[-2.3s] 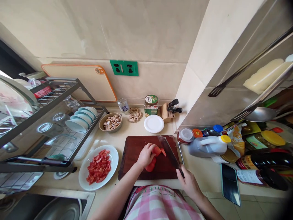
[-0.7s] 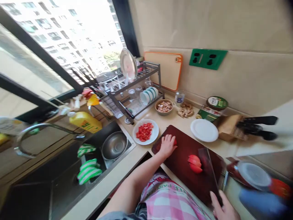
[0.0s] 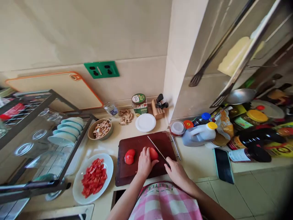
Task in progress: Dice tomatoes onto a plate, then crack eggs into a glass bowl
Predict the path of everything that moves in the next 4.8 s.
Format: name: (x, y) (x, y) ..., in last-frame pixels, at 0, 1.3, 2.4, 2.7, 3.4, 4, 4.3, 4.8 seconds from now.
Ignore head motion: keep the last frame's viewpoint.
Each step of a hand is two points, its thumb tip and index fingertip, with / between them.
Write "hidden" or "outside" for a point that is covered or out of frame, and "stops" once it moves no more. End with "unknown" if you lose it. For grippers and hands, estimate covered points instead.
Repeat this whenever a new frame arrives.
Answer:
cleaver with black handle: (158, 150) (156, 157) (155, 156) (153, 153) stops
red tomato half: (153, 154) (154, 155) (151, 155) (150, 154) (148, 153) (147, 156) stops
left hand: (156, 159)/(150, 148) (152, 161)/(152, 154) (153, 161)/(153, 155) (151, 161)/(152, 154) (150, 160)/(152, 154) (149, 160)/(152, 155) stops
right hand: (166, 164)/(165, 165) (166, 171)/(164, 172) (167, 170)/(165, 172) (163, 165)/(162, 166) (162, 165)/(160, 167) (160, 164)/(159, 165) (162, 167)/(161, 169) (160, 164)/(159, 165)

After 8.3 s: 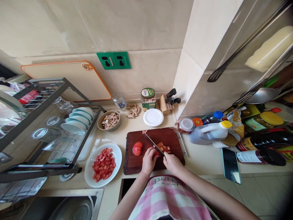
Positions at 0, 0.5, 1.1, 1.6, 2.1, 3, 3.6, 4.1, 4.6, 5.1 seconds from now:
cleaver with black handle: (156, 147) (160, 150) (155, 148) (158, 147) (161, 150) (155, 150) (159, 145) (166, 159) (167, 160) (181, 149)
left hand: (157, 155)/(158, 152) (157, 155)/(158, 152) (156, 156)/(157, 154) (155, 156)/(157, 153) (151, 153)/(153, 152) (153, 151)/(155, 153) (152, 150)/(154, 150) (164, 162)/(170, 150) (168, 153)/(173, 151) (153, 143)/(153, 138)
right hand: (165, 157)/(163, 157) (170, 160)/(168, 162) (164, 159)/(163, 160) (166, 158)/(164, 159) (169, 160)/(167, 160) (165, 159)/(164, 160) (167, 155)/(166, 157) (171, 165)/(170, 161) (180, 170)/(177, 167) (191, 161)/(191, 164)

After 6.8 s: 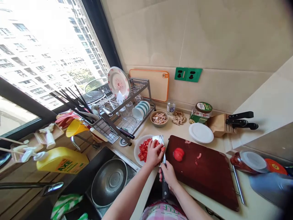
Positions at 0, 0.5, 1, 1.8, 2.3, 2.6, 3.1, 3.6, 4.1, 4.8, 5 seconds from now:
cleaver with black handle: (161, 152) (160, 151) (166, 159) (222, 179) (209, 174) (178, 163) (187, 167) (222, 181) (219, 172) (213, 169) (217, 168)
red tomato half: (158, 148) (152, 149) (149, 146) hidden hidden hidden hidden hidden hidden hidden hidden
red tomato half: (179, 155) (179, 155) (179, 155) (179, 155) (179, 155) (179, 155) (179, 155) (182, 156) (205, 166) (207, 167) (208, 167)
left hand: (163, 150)/(163, 145) (157, 152)/(157, 143) (154, 150)/(157, 144) (193, 152)/(196, 152) (197, 164)/(199, 155) (165, 150)/(165, 145) (164, 150)/(167, 144) (180, 165)/(185, 150) (205, 173)/(202, 157) (206, 172)/(209, 163) (207, 171)/(210, 166)
right hand: (160, 161)/(162, 165) (158, 159)/(160, 163) (167, 167)/(169, 171) (229, 194)/(230, 202) (217, 189)/(220, 196) (185, 173)/(188, 176) (194, 177)/(197, 181) (233, 196)/(237, 204) (234, 193)/(229, 192) (230, 188)/(223, 184) (235, 189)/(229, 187)

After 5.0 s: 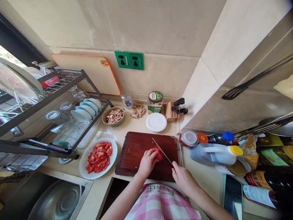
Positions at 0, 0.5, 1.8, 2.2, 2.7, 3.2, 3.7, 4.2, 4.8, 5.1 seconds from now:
cleaver with black handle: (164, 154) (165, 155) (163, 156) (161, 154) (161, 153) (159, 153) (158, 154) (160, 158) (161, 158) (158, 154)
right hand: (174, 168)/(171, 167) (176, 170)/(173, 171) (174, 171)/(171, 170) (172, 169)/(170, 168) (170, 168)/(168, 168) (168, 167)/(166, 166) (168, 169)/(167, 170) (171, 172)/(169, 174) (171, 173)/(170, 174) (166, 167)/(165, 168)

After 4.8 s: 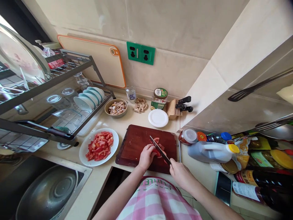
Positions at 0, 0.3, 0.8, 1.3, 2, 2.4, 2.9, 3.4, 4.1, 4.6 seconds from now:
cleaver with black handle: (162, 152) (158, 147) (157, 149) (160, 151) (163, 148) (159, 154) (158, 156) (152, 152) (150, 152) (164, 146)
left hand: (154, 152)/(157, 149) (154, 152)/(157, 150) (154, 152)/(156, 150) (153, 152)/(156, 150) (148, 153)/(151, 151) (146, 151)/(149, 151) (147, 154)/(149, 155) (147, 152)/(149, 154) (146, 152)/(148, 155) (161, 159)/(159, 157)
right hand: (172, 165)/(170, 167) (166, 160)/(164, 161) (166, 161)/(164, 163) (171, 164)/(169, 166) (170, 159)/(169, 163) (167, 167)/(166, 170) (167, 168)/(165, 172) (161, 165)/(159, 166) (159, 165)/(158, 167) (172, 158)/(170, 161)

